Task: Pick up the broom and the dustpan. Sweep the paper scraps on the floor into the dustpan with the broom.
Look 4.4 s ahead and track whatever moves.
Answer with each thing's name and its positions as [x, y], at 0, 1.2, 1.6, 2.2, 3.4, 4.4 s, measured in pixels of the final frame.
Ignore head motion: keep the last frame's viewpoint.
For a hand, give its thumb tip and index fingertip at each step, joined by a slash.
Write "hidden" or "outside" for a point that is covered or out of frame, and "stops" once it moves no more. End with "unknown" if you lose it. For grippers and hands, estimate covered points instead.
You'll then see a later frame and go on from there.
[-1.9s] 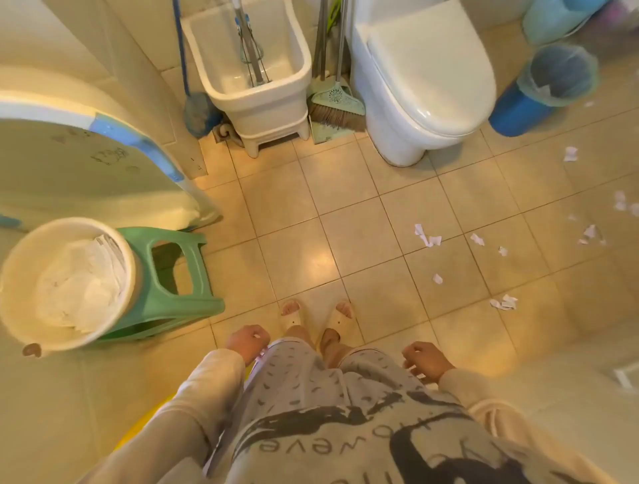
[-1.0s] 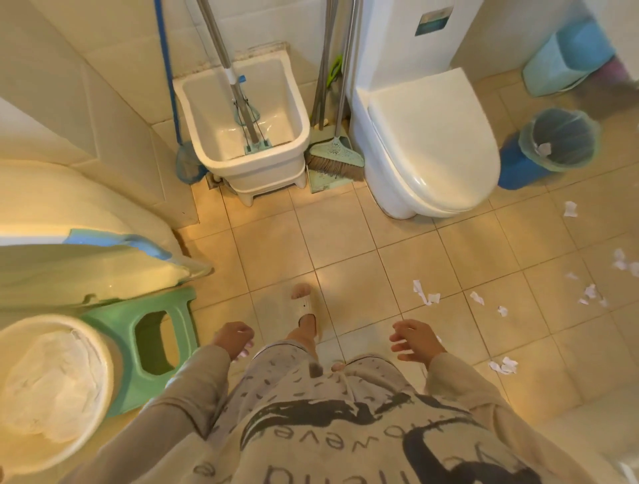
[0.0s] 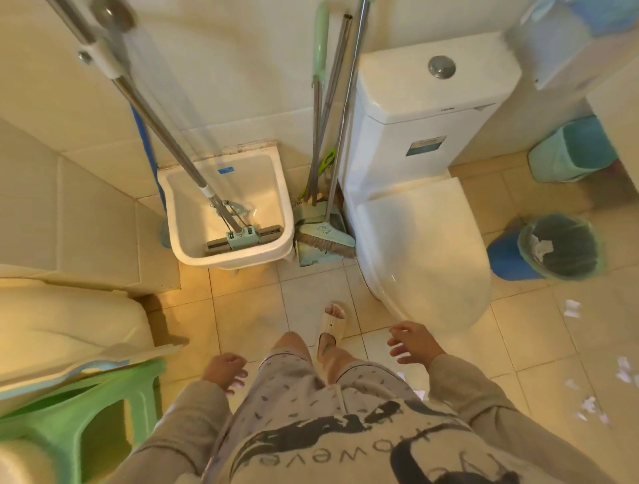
green broom with steel handle: [345, 125] [345, 125] [347, 97] [359, 147] [295, 308] outside
green long-handled dustpan: [318, 228] [318, 228] [318, 166] [328, 177] [291, 257] [323, 439]
left hand: [239, 364]/[243, 370] [299, 59]/[309, 19] [306, 46]/[324, 24] [324, 104]/[323, 112] [329, 234]/[320, 242] [346, 400]/[351, 388]
right hand: [393, 331]/[389, 332] [360, 81]/[355, 80] [368, 29]/[350, 55] [364, 133]/[363, 118] [293, 317]/[300, 318] outside

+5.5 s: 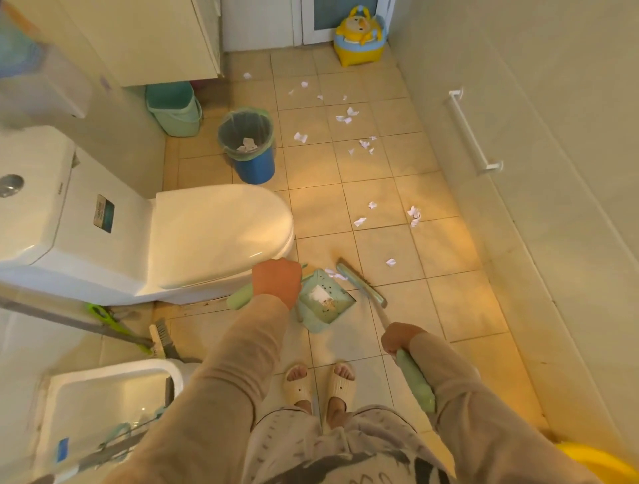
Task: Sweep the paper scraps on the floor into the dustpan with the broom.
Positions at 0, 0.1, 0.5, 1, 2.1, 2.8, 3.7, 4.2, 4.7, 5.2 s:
green broom with steel handle: [386, 321] [388, 325] [402, 309] [397, 336] [418, 335] [427, 316] [462, 184] [444, 219] [467, 208] [448, 230]
green long-handled dustpan: [323, 300] [323, 300] [319, 298] [317, 300] [329, 290] [338, 280] [398, 212] [390, 206] [385, 213] [382, 214]
white paper scrap: [335, 273] [329, 275] [328, 273] [312, 283] hidden hidden hidden hidden hidden hidden
white paper scrap: [390, 262] [390, 262] [390, 262] [390, 262] [335, 272] hidden hidden hidden hidden hidden
white paper scrap: [372, 205] [372, 205] [372, 205] [372, 205] [372, 205] [372, 205] [372, 205] [397, 180] hidden hidden
left hand: [291, 276]/[286, 273] [294, 269]/[291, 266] [295, 256]/[288, 252] [293, 251]/[290, 246] [315, 243]/[312, 240] [322, 229]/[313, 220] [365, 188]/[349, 186] [356, 183]/[345, 181] [358, 181]/[349, 180] [356, 184]/[351, 184]
right hand: [391, 347]/[386, 356] [393, 347]/[393, 348] [415, 336]/[415, 338] [410, 364]/[410, 367] [433, 364]/[437, 367] [435, 339]/[438, 341] [470, 201]/[479, 197] [455, 233]/[448, 236] [487, 222]/[489, 220] [465, 247]/[466, 243]

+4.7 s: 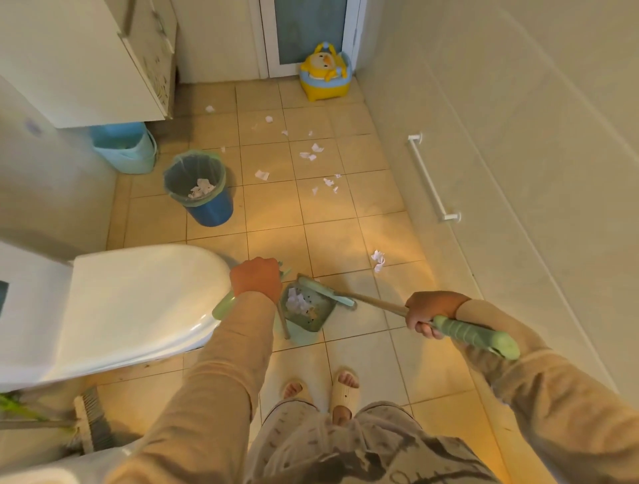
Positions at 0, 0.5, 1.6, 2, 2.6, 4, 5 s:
green broom with steel handle: [394, 308] [376, 331] [454, 277] [455, 287] [428, 278] [438, 178] [407, 94]
green long-handled dustpan: [306, 310] [302, 312] [372, 259] [377, 251] [366, 249] [375, 158] [358, 106]
crumpled white paper scrap: [377, 260] [377, 260] [377, 260] [379, 237] hidden hidden hidden
left hand: [273, 275]/[266, 271] [271, 278]/[268, 275] [350, 221]/[340, 217] [361, 210]/[354, 209] [353, 217]/[341, 216] [344, 150]/[327, 156] [334, 92]/[319, 101]
right hand: [416, 328]/[417, 328] [394, 352]/[393, 352] [460, 302]/[461, 304] [469, 315]/[475, 314] [428, 303]/[430, 304] [447, 199]/[454, 194] [423, 107]/[423, 103]

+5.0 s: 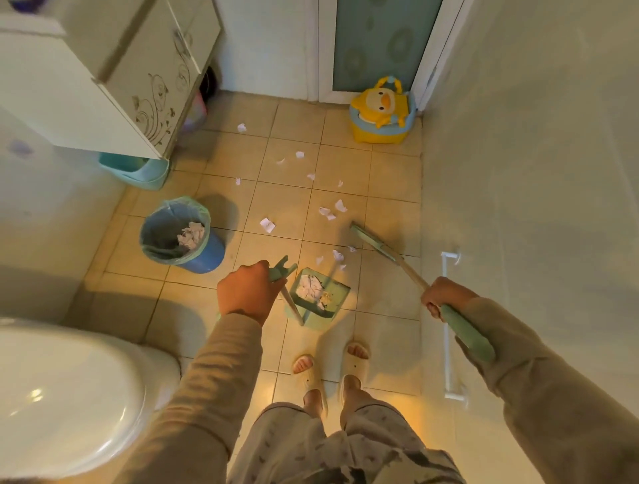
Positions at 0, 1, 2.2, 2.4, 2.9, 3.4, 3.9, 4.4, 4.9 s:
green broom with steel handle: [414, 276] [418, 272] [366, 285] [354, 308] [373, 264] [392, 154] [383, 136] [389, 160] [376, 157]
green long-handled dustpan: [318, 296] [320, 291] [287, 297] [283, 296] [273, 281] [307, 199] [315, 171] [313, 172] [304, 179]
cluster of white paper scraps: [338, 256] [315, 262] hidden hidden hidden hidden hidden hidden hidden
pair of white paper scraps: [332, 210] [332, 210] [332, 210] [332, 210] [332, 210] [332, 210] [332, 210] [315, 212] [310, 212]
left hand: [285, 270]/[264, 273] [284, 263]/[264, 262] [261, 273]/[241, 273] [258, 271]/[240, 271] [239, 259]/[223, 262] [273, 182]/[256, 186] [285, 157]/[270, 155] [281, 150]/[265, 153] [272, 160]/[256, 165]
right hand: [431, 305]/[430, 305] [443, 291]/[448, 291] [381, 306]/[381, 307] [365, 328]/[366, 326] [397, 279]/[399, 275] [412, 166]/[413, 161] [395, 149]/[400, 142] [410, 169]/[411, 159] [392, 168]/[392, 163]

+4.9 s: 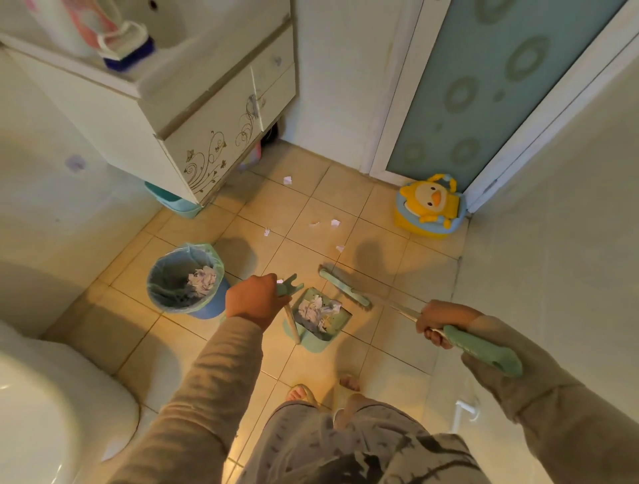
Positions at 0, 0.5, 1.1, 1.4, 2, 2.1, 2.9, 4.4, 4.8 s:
green broom with steel handle: [407, 313] [365, 270] [344, 269] [360, 272] [375, 282] [371, 289] [360, 306] [459, 200] [432, 164]
green long-handled dustpan: [318, 319] [291, 322] [298, 315] [297, 317] [287, 337] [283, 340] [281, 345] [387, 219] [389, 207]
pair of white paper scraps: [323, 305] [319, 302] [319, 302] [319, 302] [319, 302] [319, 302] [301, 344] hidden hidden
white paper scrap: [279, 289] [279, 289] [279, 289] [293, 315] [285, 299] [285, 299] [278, 340] hidden hidden
left hand: [290, 290]/[272, 286] [244, 318]/[225, 329] [245, 330]/[229, 340] [244, 324]/[229, 333] [232, 322]/[214, 327] [232, 324]/[213, 329] [231, 327]/[214, 327] [352, 209]/[335, 215] [354, 201]/[338, 208]
right hand: [423, 332]/[423, 331] [383, 278]/[388, 277] [364, 276]/[361, 276] [379, 277]/[378, 276] [396, 294]/[397, 297] [391, 302]/[392, 306] [384, 313]/[387, 312] [476, 216]/[479, 209] [445, 182]/[452, 177]

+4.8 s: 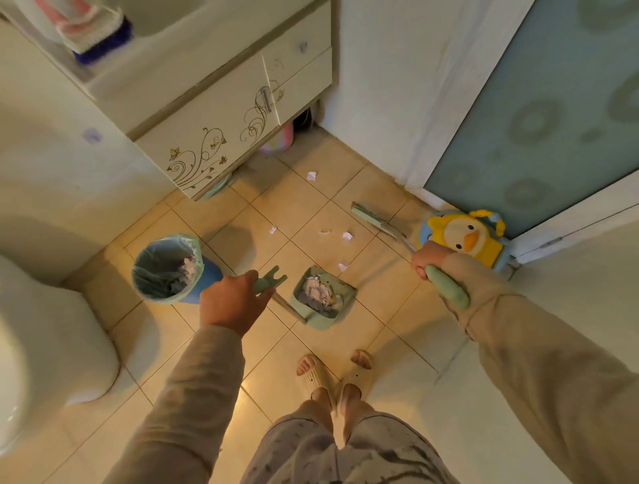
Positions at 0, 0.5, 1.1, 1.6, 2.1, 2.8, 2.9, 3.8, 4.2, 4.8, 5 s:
green broom with steel handle: [409, 247] [394, 312] [412, 317] [414, 251] [399, 208] [408, 228] [397, 234] [394, 172] [348, 120] [347, 137] [364, 127]
green long-handled dustpan: [323, 297] [312, 298] [298, 302] [306, 276] [336, 252] [330, 260] [327, 262] [319, 227] [320, 191] [316, 190] [315, 193]
white paper scrap: [347, 236] [336, 274] [337, 261] [337, 261] [337, 261] [316, 257] [315, 257] hidden hidden hidden hidden
small white paper scrap: [273, 230] [273, 230] [273, 230] [273, 230] [273, 230] [273, 230] [273, 230] [273, 230] [273, 230] [303, 195] hidden
left hand: [274, 283]/[256, 285] [273, 277]/[258, 278] [262, 274]/[247, 276] [270, 265]/[254, 269] [294, 269]/[278, 276] [287, 256]/[272, 258] [287, 257]/[271, 259] [276, 233]/[263, 248] [275, 201]/[268, 217] [280, 198]/[274, 213] [279, 200]/[273, 215]
right hand: [424, 272]/[424, 278] [408, 337]/[409, 331] [432, 344]/[431, 341] [440, 272]/[446, 268] [421, 221]/[423, 219] [431, 239]/[430, 234] [418, 247]/[419, 243] [423, 176]/[424, 171] [366, 122]/[365, 118] [366, 134]/[367, 131] [387, 119]/[386, 113]

